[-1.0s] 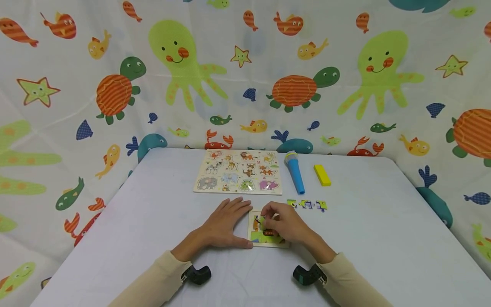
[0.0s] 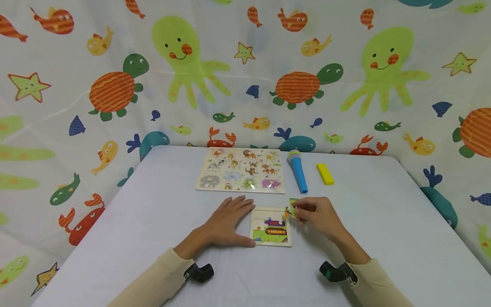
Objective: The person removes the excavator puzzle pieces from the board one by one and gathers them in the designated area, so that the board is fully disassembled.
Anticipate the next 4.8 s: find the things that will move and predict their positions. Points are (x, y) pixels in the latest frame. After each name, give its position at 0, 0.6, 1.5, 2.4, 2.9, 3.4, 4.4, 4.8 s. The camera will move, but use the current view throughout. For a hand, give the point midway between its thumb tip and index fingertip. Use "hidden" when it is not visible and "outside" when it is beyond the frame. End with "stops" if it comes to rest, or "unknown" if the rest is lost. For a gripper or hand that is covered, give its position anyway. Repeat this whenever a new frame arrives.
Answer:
right hand: (289, 209) (295, 213) (295, 213) (296, 212) (296, 211) (286, 209) (269, 229) (268, 229)

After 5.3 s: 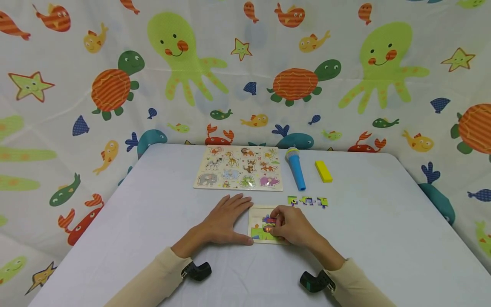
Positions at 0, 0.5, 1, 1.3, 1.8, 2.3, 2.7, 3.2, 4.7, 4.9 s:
purple and red center puzzle piece: (269, 221) (269, 220) (269, 221) (271, 219) (279, 214) (300, 208) (309, 208) (310, 215) stops
right hand: (266, 227) (266, 226) (267, 223) (269, 220) (277, 215) (298, 207) (307, 207) (309, 211) stops

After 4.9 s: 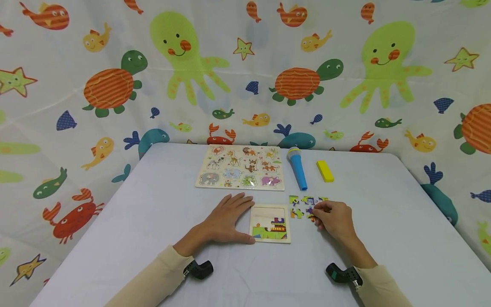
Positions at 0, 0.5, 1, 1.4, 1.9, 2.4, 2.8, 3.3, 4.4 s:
right hand: (310, 211) (310, 211) (311, 211) (311, 212) (309, 209) (284, 215) (276, 225) stops

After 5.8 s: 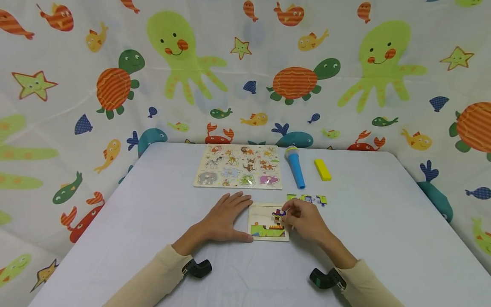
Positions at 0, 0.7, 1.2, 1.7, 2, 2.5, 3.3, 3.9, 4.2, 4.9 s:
purple striped edge puzzle piece: (280, 214) (299, 206) (317, 202) (321, 207) (322, 209) stops
right hand: (278, 216) (300, 205) (317, 200) (323, 203) (325, 206) (323, 209) (323, 212) (324, 205) (322, 202) (294, 200)

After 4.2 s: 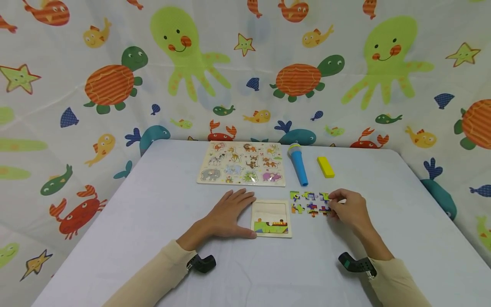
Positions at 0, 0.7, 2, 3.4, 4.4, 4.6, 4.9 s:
right hand: (325, 200) (298, 198) (260, 226) (259, 229) (257, 225) stops

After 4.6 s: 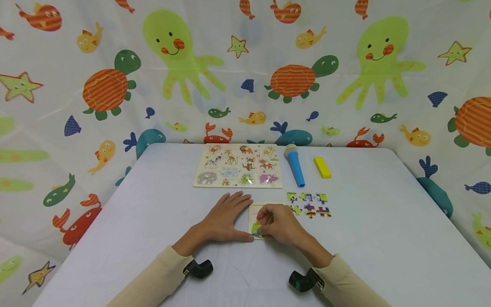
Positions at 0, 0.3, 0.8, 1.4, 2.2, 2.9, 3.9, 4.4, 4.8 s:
green puzzle piece with blue corner: (257, 229) (257, 225) (267, 218) (287, 217) (295, 223) (295, 226) (296, 226) (294, 226) hidden
right hand: (254, 227) (254, 224) (262, 214) (283, 212) (292, 219) (291, 223) (293, 227) (290, 219) (279, 221)

